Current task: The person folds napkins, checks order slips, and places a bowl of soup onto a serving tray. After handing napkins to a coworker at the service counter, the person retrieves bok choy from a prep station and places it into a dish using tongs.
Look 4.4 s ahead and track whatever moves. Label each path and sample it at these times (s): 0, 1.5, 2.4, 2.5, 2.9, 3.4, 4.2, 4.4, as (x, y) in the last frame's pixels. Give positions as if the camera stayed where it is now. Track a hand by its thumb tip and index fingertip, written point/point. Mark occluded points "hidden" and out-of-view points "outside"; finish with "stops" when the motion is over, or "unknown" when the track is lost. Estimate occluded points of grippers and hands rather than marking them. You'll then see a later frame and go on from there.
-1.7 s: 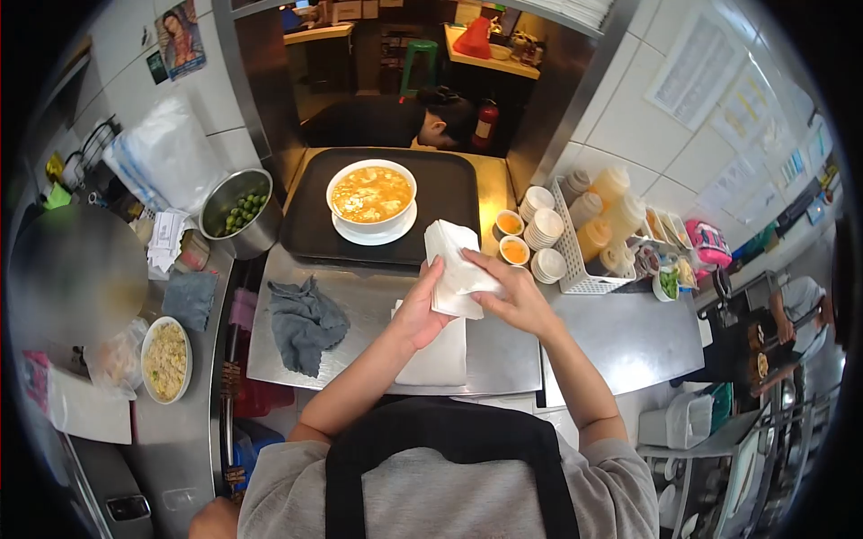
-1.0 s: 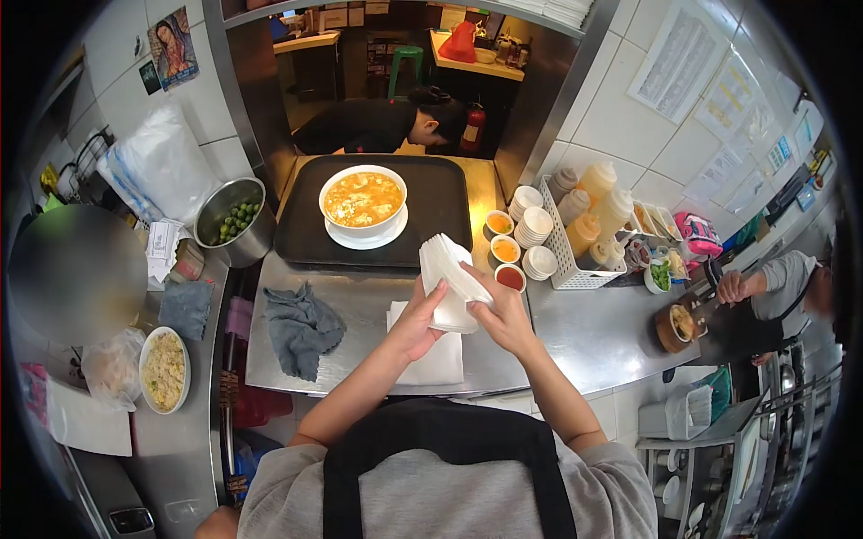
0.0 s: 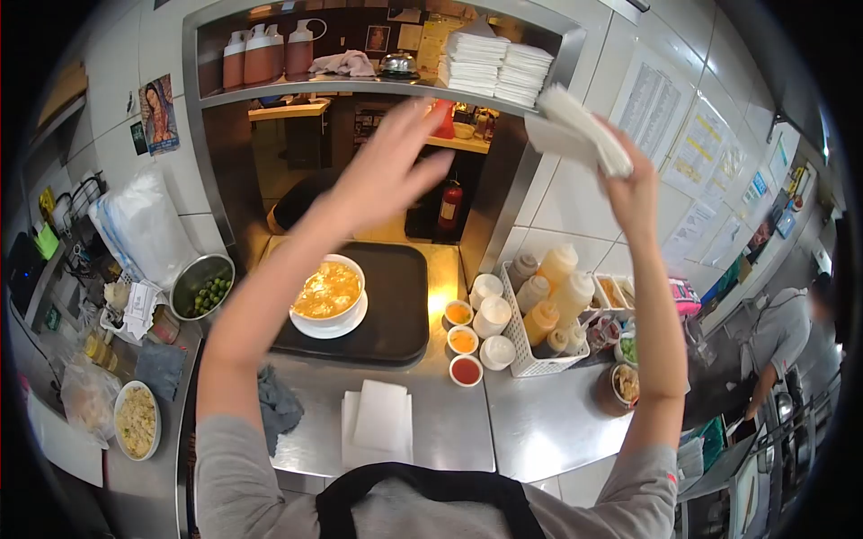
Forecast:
bundle of folded white napkins: (580, 131) (503, 48) hidden hidden hidden hidden hidden hidden
bundle of folded white napkins: (382, 415) hidden (364, 410) (366, 414) (379, 403) (437, 193) (448, 30) (467, 35)
flat stack of square white napkins: (371, 445) (371, 445) (371, 445) (371, 445) (381, 428) stops
left hand: (440, 161)/(440, 109) (517, 66)/(500, 51) (334, 425)/(335, 423) (341, 426)/(342, 425) (359, 428)/(336, 413) (429, 152)/(460, 149) (482, 53)/(471, 29) (478, 52)/(469, 45)
right hand: (607, 160)/(599, 116) (521, 50)/(511, 38) (378, 449)/(366, 408) (381, 450)/(367, 409) (411, 409)/(397, 382) (468, 225)/(449, 177) (483, 35)/(446, 16) (492, 40)/(467, 23)

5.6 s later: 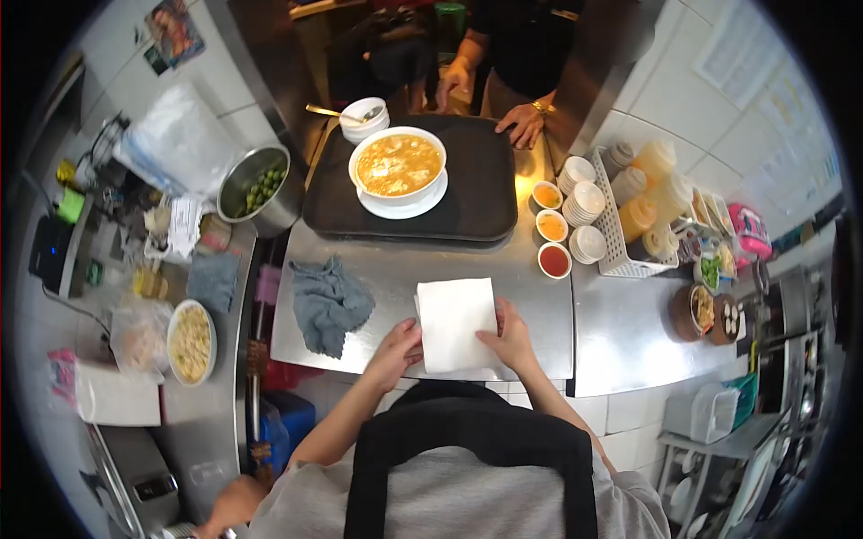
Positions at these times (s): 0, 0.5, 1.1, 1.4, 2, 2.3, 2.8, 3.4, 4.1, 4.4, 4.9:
flat stack of square white napkins: (457, 325) (539, 361) (652, 494) outside outside outside hidden hidden hidden hidden hidden
left hand: (417, 326)/(415, 318) (547, 371)/(544, 344) (677, 493)/(679, 487) (685, 538)/(684, 535) outside unknown
right hand: (481, 327)/(499, 298) (574, 370)/(574, 349) (663, 526)/(671, 517) outside outside unknown

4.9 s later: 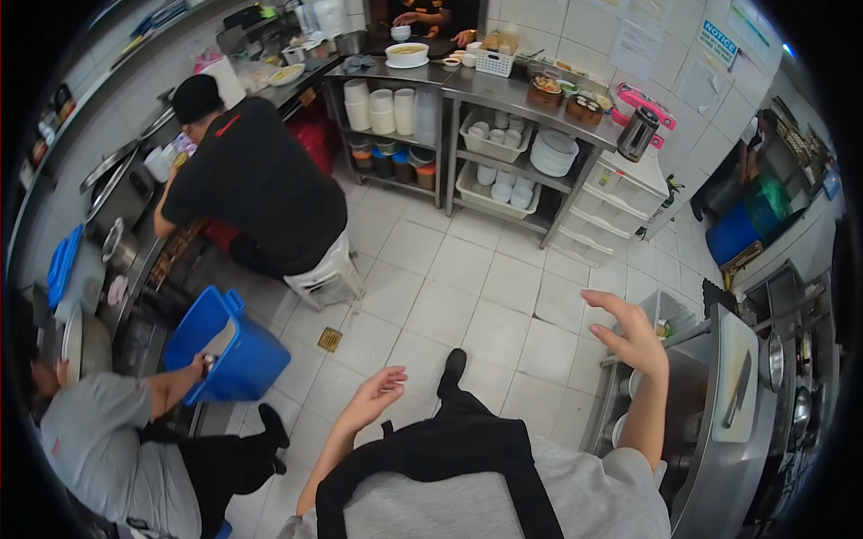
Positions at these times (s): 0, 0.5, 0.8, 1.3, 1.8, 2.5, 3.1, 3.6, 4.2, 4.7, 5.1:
bamboo steamer with dish of meat and red chili: (545, 92) (545, 92) (545, 92) (545, 92) (545, 92) (545, 92) (545, 92) (525, 90) (510, 86) (471, 98) (383, 168)
left hand: (403, 384)/(406, 366) (441, 187)/(442, 179) (440, 132)/(443, 130) (439, 104)/(440, 102) (394, 128)/(387, 130) (450, 110)/(450, 110) (529, 87)/(525, 86) (516, 98)/(506, 80) (507, 95)/(494, 74) (475, 113)/(444, 89) (403, 188)/(346, 172)
right hand: (596, 325)/(589, 291) (478, 169)/(468, 155) (493, 133)/(490, 127) (479, 111)/(476, 107) (422, 103)/(412, 102) (539, 133)/(540, 135) (571, 88)/(572, 90) (545, 98)/(543, 85) (526, 98)/(524, 79) (494, 105)/(473, 81) (420, 168)/(379, 141)

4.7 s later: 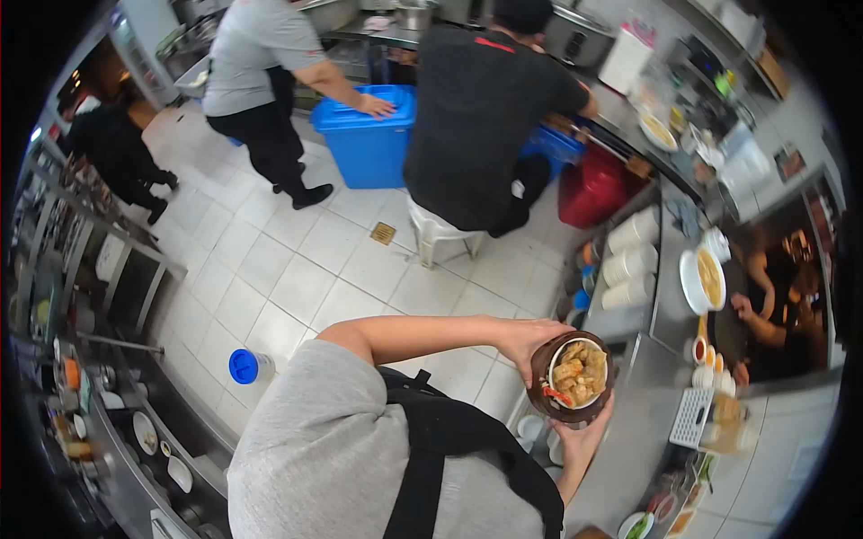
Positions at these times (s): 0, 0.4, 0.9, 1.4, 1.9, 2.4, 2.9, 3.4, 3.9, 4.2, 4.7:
bamboo steamer with dish of meat and red chili: (573, 376) (392, 235) (316, 151) (334, 81) (365, 50) (396, 34) (430, 37) (439, 32) (439, 32) (439, 32) hidden
left hand: (528, 380)/(583, 327) (348, 260)/(369, 188) (291, 173)/(293, 129) (312, 92)/(310, 59) (342, 55)/(349, 36) (378, 36)/(378, 20) (414, 36)/(416, 17) (387, 27)/(385, 16) (389, 18)/(384, 11) (350, 95)/(385, 85) (199, 307)/(190, 304)
right hand: (550, 415)/(614, 381) (386, 283)/(438, 224) (325, 176)/(350, 124) (338, 97)/(363, 65) (363, 56)/(388, 36) (397, 40)/(416, 25) (426, 43)/(453, 32) (431, 39)/(452, 33) (391, 54)/(410, 55) (377, 125)/(392, 137) (207, 267)/(195, 286)

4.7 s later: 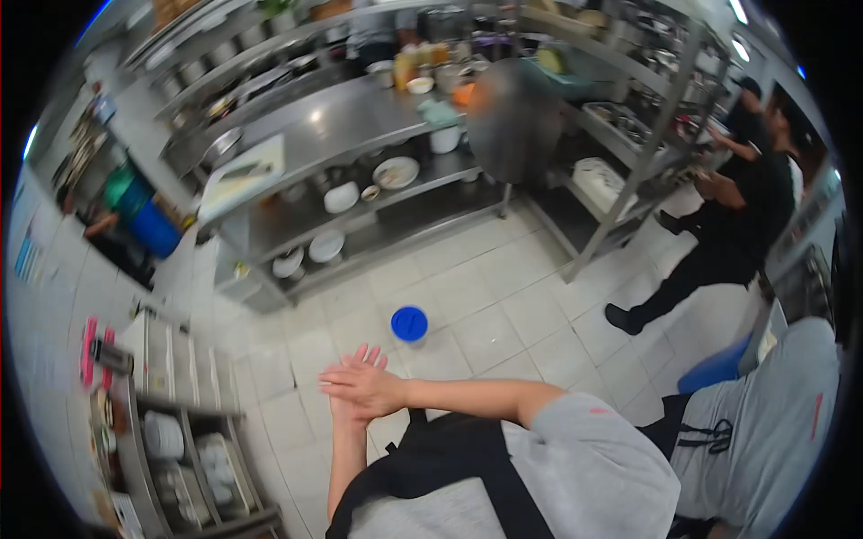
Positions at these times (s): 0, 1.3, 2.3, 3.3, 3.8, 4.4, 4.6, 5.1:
left hand: (324, 370)/(352, 353) (540, 126)/(544, 129) (633, 198)/(642, 205) (735, 308)/(738, 313) (750, 249)/(751, 249) (780, 234)/(782, 229) (785, 232)/(785, 226) (786, 219)/(786, 214)
right hand: (353, 407)/(330, 385) (619, 134)/(622, 128) (587, 342)/(585, 353) (686, 398)/(684, 404) (748, 307)/(749, 309) (785, 307)/(786, 307) (796, 274)/(797, 273) (799, 242)/(801, 241)

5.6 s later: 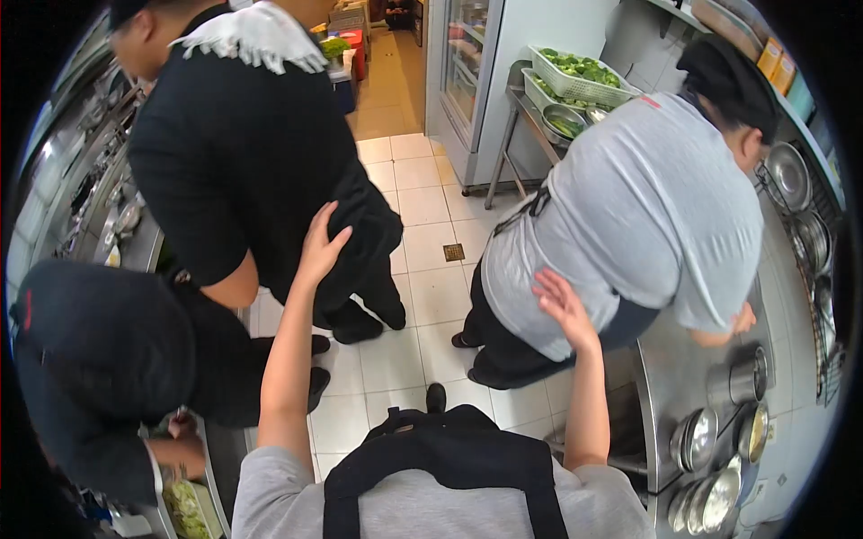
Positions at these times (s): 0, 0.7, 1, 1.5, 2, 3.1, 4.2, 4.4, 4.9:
piece of green bok choy: (566, 125) (566, 125) (566, 130) (572, 118) (572, 111) (311, 458) outside outside hidden
left hand: (347, 225)/(334, 199) (417, 123)/(422, 109) (432, 120)/(438, 112) (457, 114)/(463, 110) (462, 104)/(472, 101) (403, 279)/(417, 302) outside outside unknown
right hand: (541, 294)/(544, 266) (546, 104)/(549, 105) (576, 125)/(575, 125) (578, 113)/(582, 112) (580, 104)/(585, 105) (299, 465)/(296, 470) outside outside unknown

